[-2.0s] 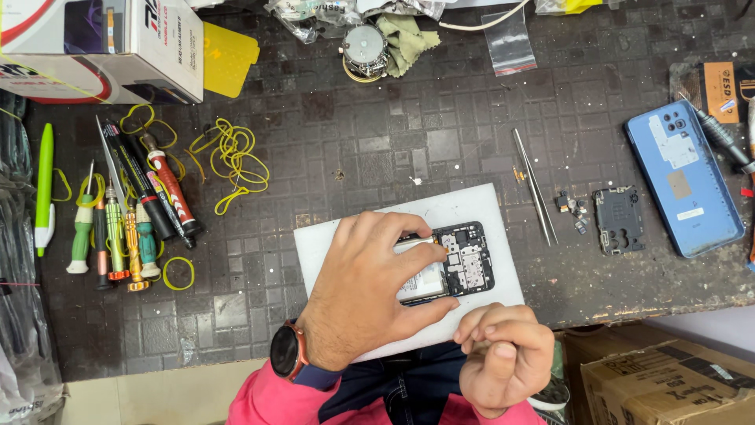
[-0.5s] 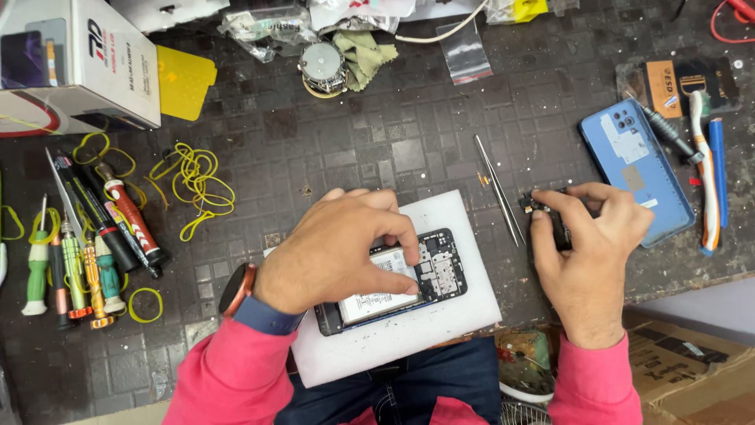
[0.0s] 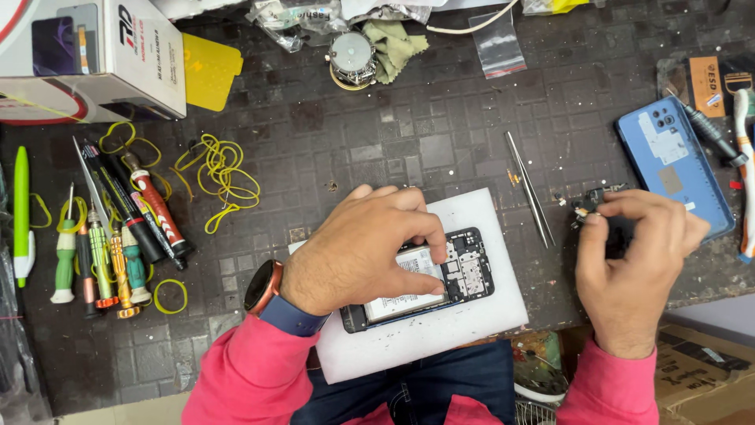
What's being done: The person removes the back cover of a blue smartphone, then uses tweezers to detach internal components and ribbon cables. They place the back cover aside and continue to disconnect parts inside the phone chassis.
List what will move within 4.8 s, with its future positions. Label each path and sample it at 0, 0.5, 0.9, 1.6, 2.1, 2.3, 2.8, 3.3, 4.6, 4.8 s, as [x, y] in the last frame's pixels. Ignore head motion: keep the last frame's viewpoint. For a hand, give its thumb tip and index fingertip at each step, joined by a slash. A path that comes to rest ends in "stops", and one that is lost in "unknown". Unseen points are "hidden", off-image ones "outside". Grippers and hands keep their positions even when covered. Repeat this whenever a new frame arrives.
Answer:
small round vibration motor: hidden hidden hidden hidden hidden [578, 220] [566, 246] [446, 293] stops
small black camera module with gold connector: [582, 213] [580, 214] [579, 214] [546, 220] stops
right hand: [599, 220]/[605, 225] [608, 222]/[616, 220] [602, 223]/[598, 217] [600, 224]/[603, 215] [595, 228]/[594, 211] [590, 228]/[594, 221] [569, 252]/[581, 258] [464, 297]/[464, 287] [479, 307]/[462, 292] [479, 306]/[459, 291]

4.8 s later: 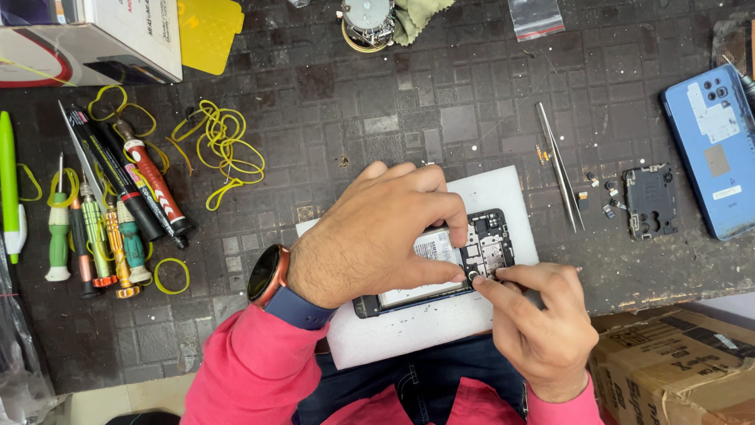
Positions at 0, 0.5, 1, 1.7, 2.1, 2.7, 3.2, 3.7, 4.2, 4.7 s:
metal tweezers: [560, 168] [560, 168] [560, 168] [624, 183] [648, 283] [581, 292] [576, 287] [578, 286] [591, 281] [597, 275]
left hand: [456, 283]/[450, 244] [459, 282]/[449, 243] [466, 280]/[446, 232] [471, 281]/[448, 239] [471, 278]/[447, 236] [469, 273]/[445, 234] [470, 273]/[445, 232] [469, 274]/[446, 233] [471, 270]/[448, 232] [467, 264]/[453, 233]
right hand: [501, 290]/[482, 275] [500, 285]/[482, 277] [563, 199]/[579, 190] [645, 215]/[643, 228] [618, 274]/[628, 263] [522, 279]/[538, 273] [513, 276]/[531, 271] [515, 275]/[532, 271] [532, 269]/[546, 268] [540, 268]/[548, 269]

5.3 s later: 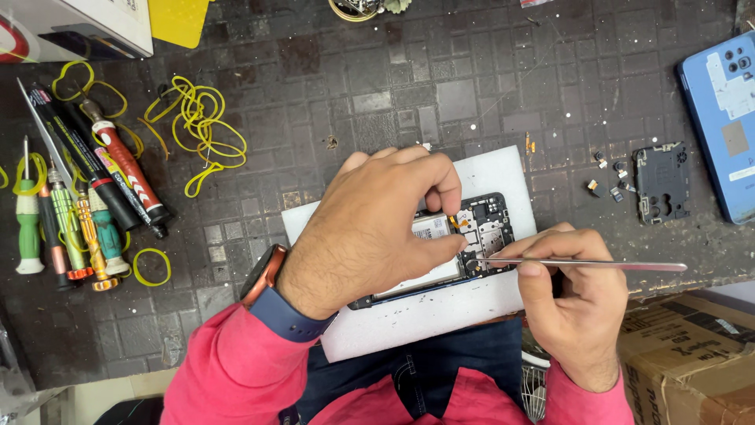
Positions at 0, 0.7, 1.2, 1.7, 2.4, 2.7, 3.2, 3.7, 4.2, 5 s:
metal tweezers: [586, 263] [581, 264] [584, 248] [581, 243] [581, 245] [582, 256] [603, 242] [579, 249] [584, 250] [579, 253]
left hand: [459, 245]/[443, 210] [451, 252]/[443, 212] [452, 254]/[441, 208] [453, 257]/[443, 200] [455, 265]/[449, 202] [452, 263]/[447, 204] [451, 303]/[466, 181] [439, 310]/[472, 181] stops
right hand: [525, 256]/[535, 253] [518, 255]/[527, 255] [531, 247]/[532, 249] [526, 250]/[527, 239] [506, 248]/[517, 245] [498, 252]/[511, 253] [536, 245]/[539, 251] [504, 251]/[513, 254] [513, 249]/[523, 256] [506, 250]/[518, 255]

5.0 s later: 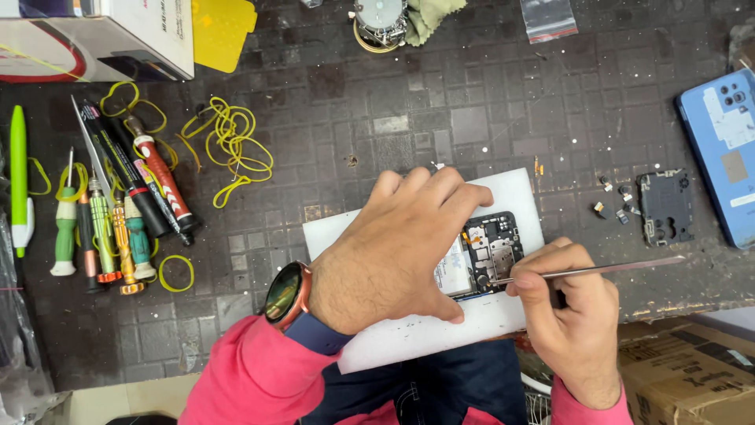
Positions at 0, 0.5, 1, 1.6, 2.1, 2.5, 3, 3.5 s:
metal tweezers: [587, 270] [596, 271] [592, 271] [644, 263] [663, 275] [739, 314] [646, 216] [645, 217]
left hand: [452, 321]/[486, 203] [453, 321]/[488, 202] [454, 320]/[488, 204] [479, 294]/[490, 204] [482, 273]/[489, 208] [485, 275]/[492, 208] [481, 292]/[487, 209] [469, 319]/[488, 205]
right hand: [517, 266]/[528, 271] [527, 264]/[535, 265] [518, 268]/[525, 270] [581, 261]/[570, 262] [616, 268]/[593, 274] [721, 302]/[683, 305] [610, 219]/[629, 207] [618, 222]/[621, 214]

